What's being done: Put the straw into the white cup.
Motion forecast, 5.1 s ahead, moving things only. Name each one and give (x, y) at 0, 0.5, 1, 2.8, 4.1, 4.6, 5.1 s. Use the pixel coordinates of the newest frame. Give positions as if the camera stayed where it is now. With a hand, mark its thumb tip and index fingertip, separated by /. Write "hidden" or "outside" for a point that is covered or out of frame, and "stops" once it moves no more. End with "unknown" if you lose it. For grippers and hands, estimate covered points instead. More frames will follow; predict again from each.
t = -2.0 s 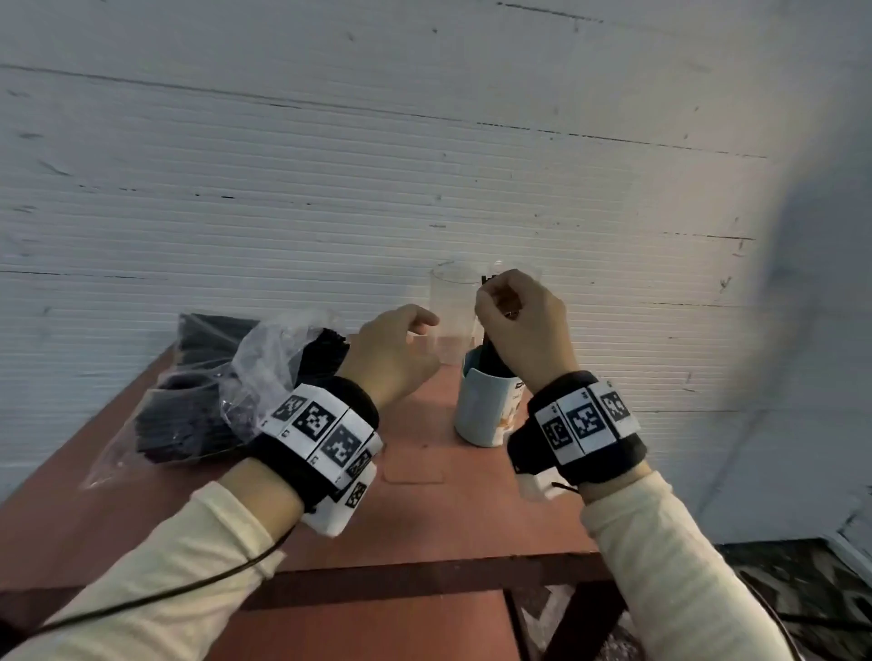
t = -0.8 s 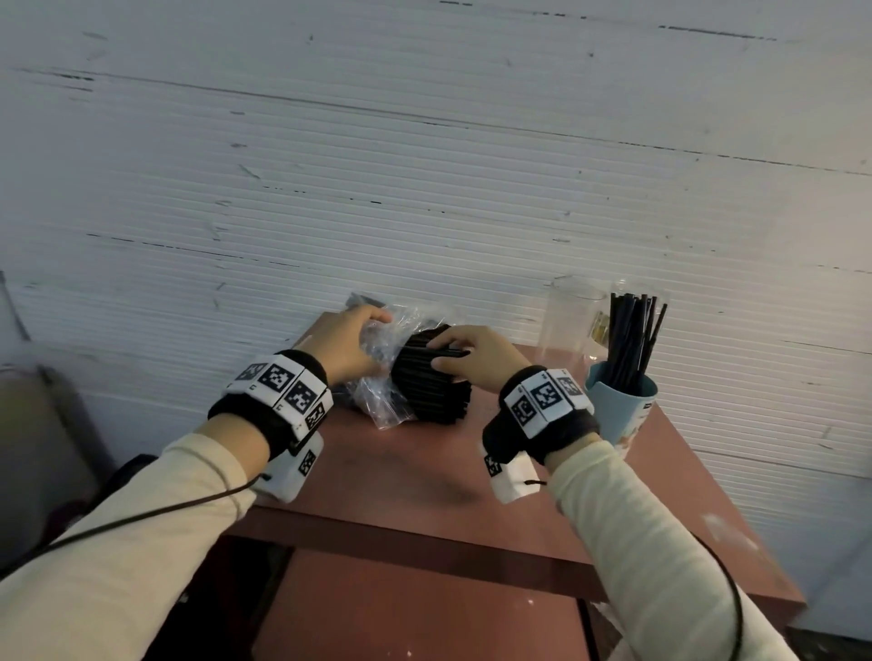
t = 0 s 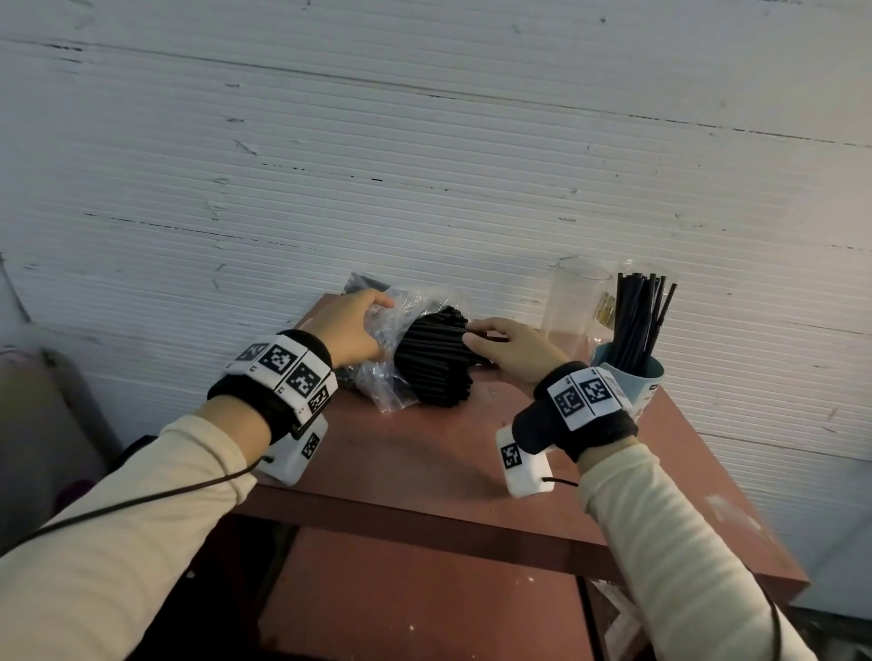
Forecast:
bunch of black straws: (447, 335) (458, 330) (490, 332) (511, 303) (554, 365) (560, 371) (614, 367)
left hand: (390, 361)/(395, 305) (390, 359)/(393, 301) (454, 317)/(440, 272) (522, 316)/(506, 325) (593, 383)/(583, 375) (603, 402)/(587, 408) (647, 418)/(625, 424)
right hand: (463, 338)/(462, 330) (485, 324)/(473, 319) (534, 323)/(520, 319) (518, 385)/(515, 396) (573, 295)/(568, 244) (567, 308)/(558, 286) (578, 355)/(584, 353)

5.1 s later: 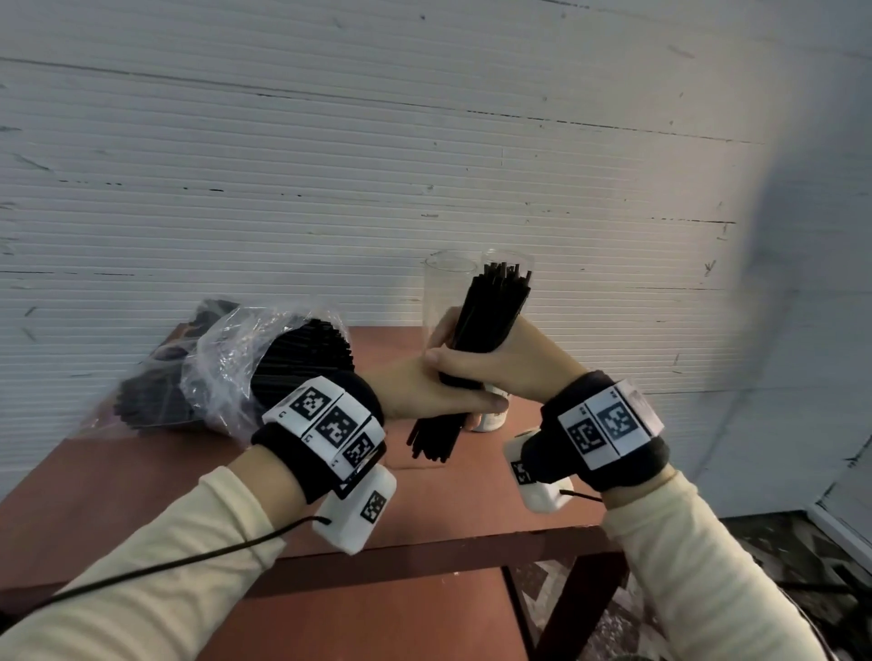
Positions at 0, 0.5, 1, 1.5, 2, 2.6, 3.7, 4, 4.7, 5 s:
bunch of black straws: (467, 360) (551, 267) (507, 308) (495, 325) (495, 325) hidden hidden hidden hidden hidden
bunch of black straws: hidden hidden hidden hidden hidden hidden (291, 353) (297, 341) (330, 341) (351, 337)
left hand: (502, 403)/(486, 413) (513, 377)/(459, 310) (515, 387)/(488, 347) (508, 384)/(486, 340) (510, 383)/(485, 340) (349, 324)/(360, 299) (234, 367)/(238, 317) (237, 368)/(242, 316) (264, 350)/(264, 297) (355, 371)/(356, 329)
right hand: (426, 355)/(434, 351) (533, 237)/(544, 247) (481, 300)/(500, 306) (481, 274)/(512, 234) (483, 273)/(474, 251) (392, 311)/(374, 311) (279, 361)/(265, 344) (299, 343)/(283, 330) (363, 332)/(350, 321) (376, 329)/(358, 317)

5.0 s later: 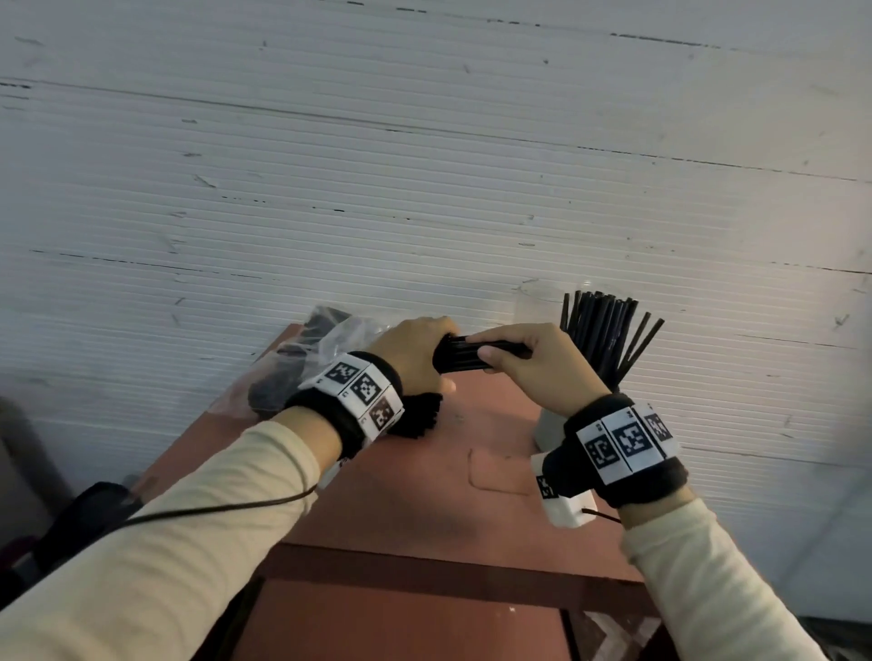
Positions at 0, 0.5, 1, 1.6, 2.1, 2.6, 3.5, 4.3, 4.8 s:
bunch of black straws: (452, 354) (536, 291) (525, 393) (518, 380) (580, 378) (660, 303) (598, 357) hidden hidden
left hand: (453, 387)/(456, 348) (572, 293)/(535, 318) (574, 389)/(557, 406) (568, 396)/(534, 425) (629, 431)/(603, 413) (615, 429)/(580, 374) (620, 425)/(587, 364) (514, 352)/(523, 327) (364, 366)/(368, 333)
right hand: (482, 350)/(466, 337) (578, 243)/(593, 175) (529, 323)/(515, 313) (533, 319)/(569, 260) (561, 358)/(578, 367) (649, 273)/(662, 289) (599, 291)/(586, 284) (593, 293)/(573, 288) (387, 406)/(383, 374)

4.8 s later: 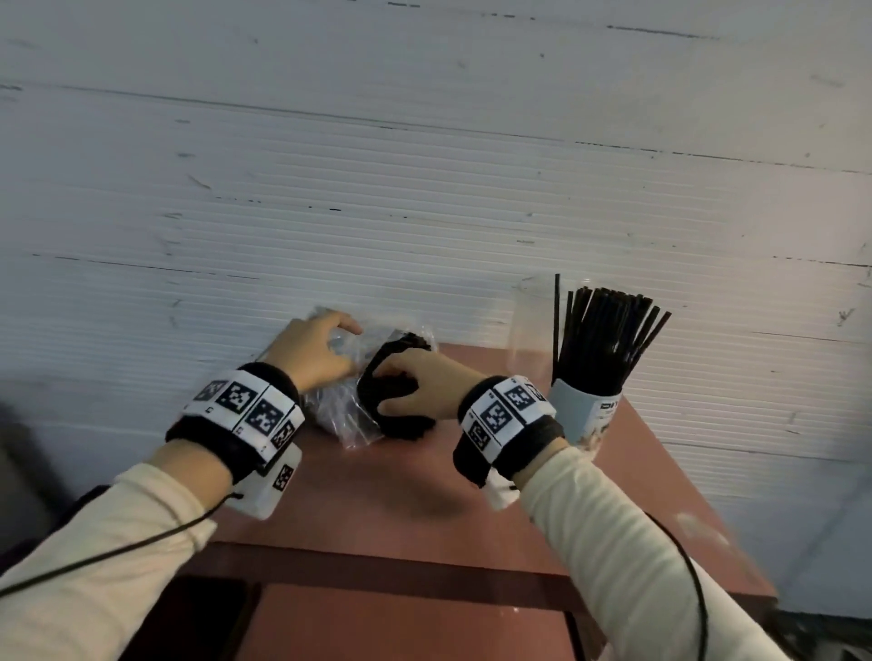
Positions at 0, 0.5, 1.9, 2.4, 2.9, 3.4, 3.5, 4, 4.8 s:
bunch of black straws: (391, 384) (380, 385) (431, 354) (462, 344) (540, 327) (511, 396) (507, 400) (544, 385) (648, 295)
left hand: (359, 367)/(363, 333) (337, 368)/(344, 330) (433, 379)/(427, 315) (463, 352)/(455, 360) (598, 338)/(567, 355) (555, 400)/(552, 402) (552, 429)/(540, 428) (598, 423)/(574, 432) (600, 419)/(583, 368)
right hand: (382, 407)/(378, 375) (372, 407)/(357, 379) (457, 351)/(444, 343) (503, 329)/(489, 314) (555, 232)/(538, 196) (502, 324)/(497, 303) (500, 333)/(497, 315) (523, 364)/(518, 325) (632, 269)/(638, 277)

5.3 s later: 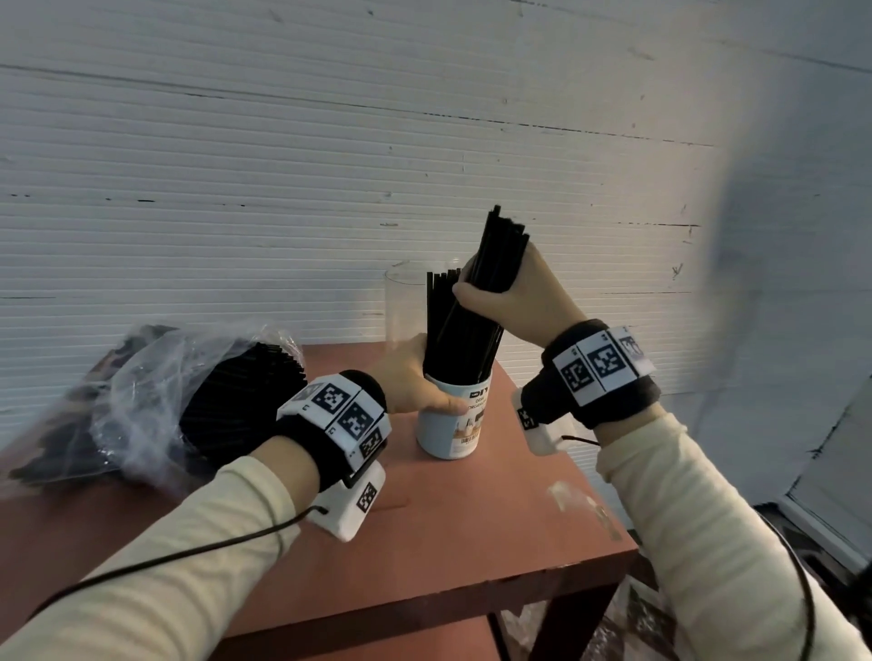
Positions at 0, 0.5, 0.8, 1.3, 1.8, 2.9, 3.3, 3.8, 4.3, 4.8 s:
bunch of black straws: (482, 300) (468, 312) (459, 340) (459, 340) hidden hidden hidden hidden hidden hidden
bunch of black straws: hidden hidden hidden hidden hidden (194, 414) (217, 388) (233, 378) (308, 348) (351, 408)
left hand: (468, 406)/(450, 347) (475, 409)/(451, 344) (468, 408)/(451, 341) (468, 421)/(449, 361) (210, 342)/(226, 314) (97, 408)/(163, 343) (109, 409)/(154, 344) (156, 398)/(168, 327) (337, 357)/(319, 364) (399, 431)/(388, 424)
right hand: (453, 283)/(465, 283) (428, 307)/(459, 281) (442, 261)/(451, 202) (430, 262)/(430, 282) (275, 354)/(257, 350) (176, 432)/(147, 423) (213, 411)/(180, 400) (247, 397)/(215, 392) (320, 361)/(284, 309) (315, 338)/(301, 323)

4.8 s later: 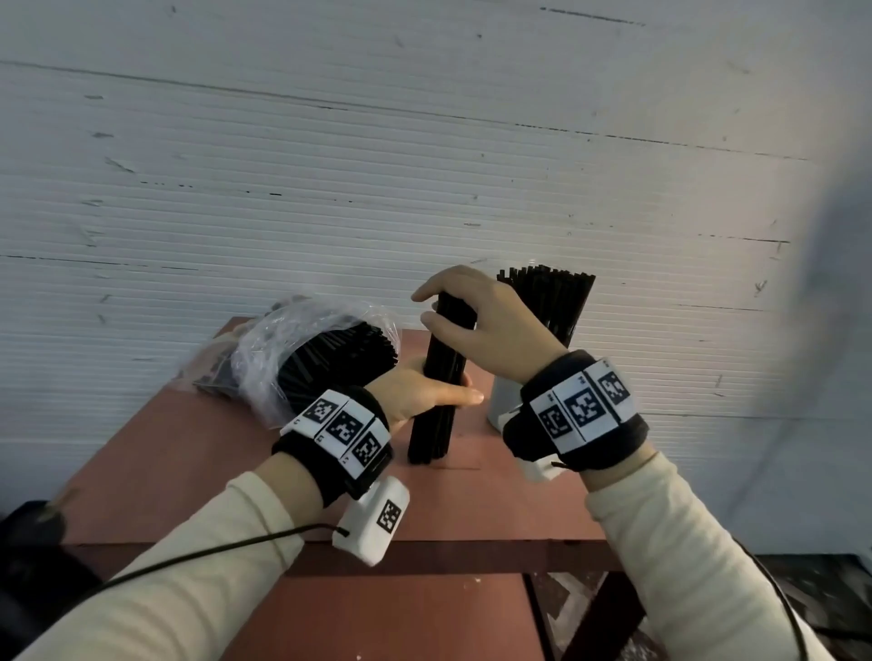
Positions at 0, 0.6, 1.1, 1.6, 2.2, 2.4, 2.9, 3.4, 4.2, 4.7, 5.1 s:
bunch of black straws: (441, 377) (467, 373) (595, 265) (573, 284) (549, 308) (539, 332) (539, 332) hidden hidden hidden hidden
bunch of black straws: hidden hidden hidden hidden hidden hidden hidden hidden (306, 376) (330, 362) (362, 364)
left hand: (483, 401)/(473, 394) (518, 411)/(485, 424) (552, 380)/(496, 306) (558, 393)/(551, 349) (548, 392)/(538, 339) (548, 393)/(539, 341) (549, 398)/(551, 362) (347, 306)/(367, 289) (242, 359)/(280, 321) (255, 362)/(279, 322) (351, 396)/(359, 351)
right hand: (427, 312)/(416, 299) (437, 364)/(434, 313) (577, 233)/(590, 238) (554, 256)/(562, 264) (535, 258)/(578, 193) (537, 269)/(529, 249) (524, 287)/(519, 256) (395, 322)/(384, 324) (304, 389)/(289, 381) (332, 377)/(311, 370) (368, 382)/(346, 371)

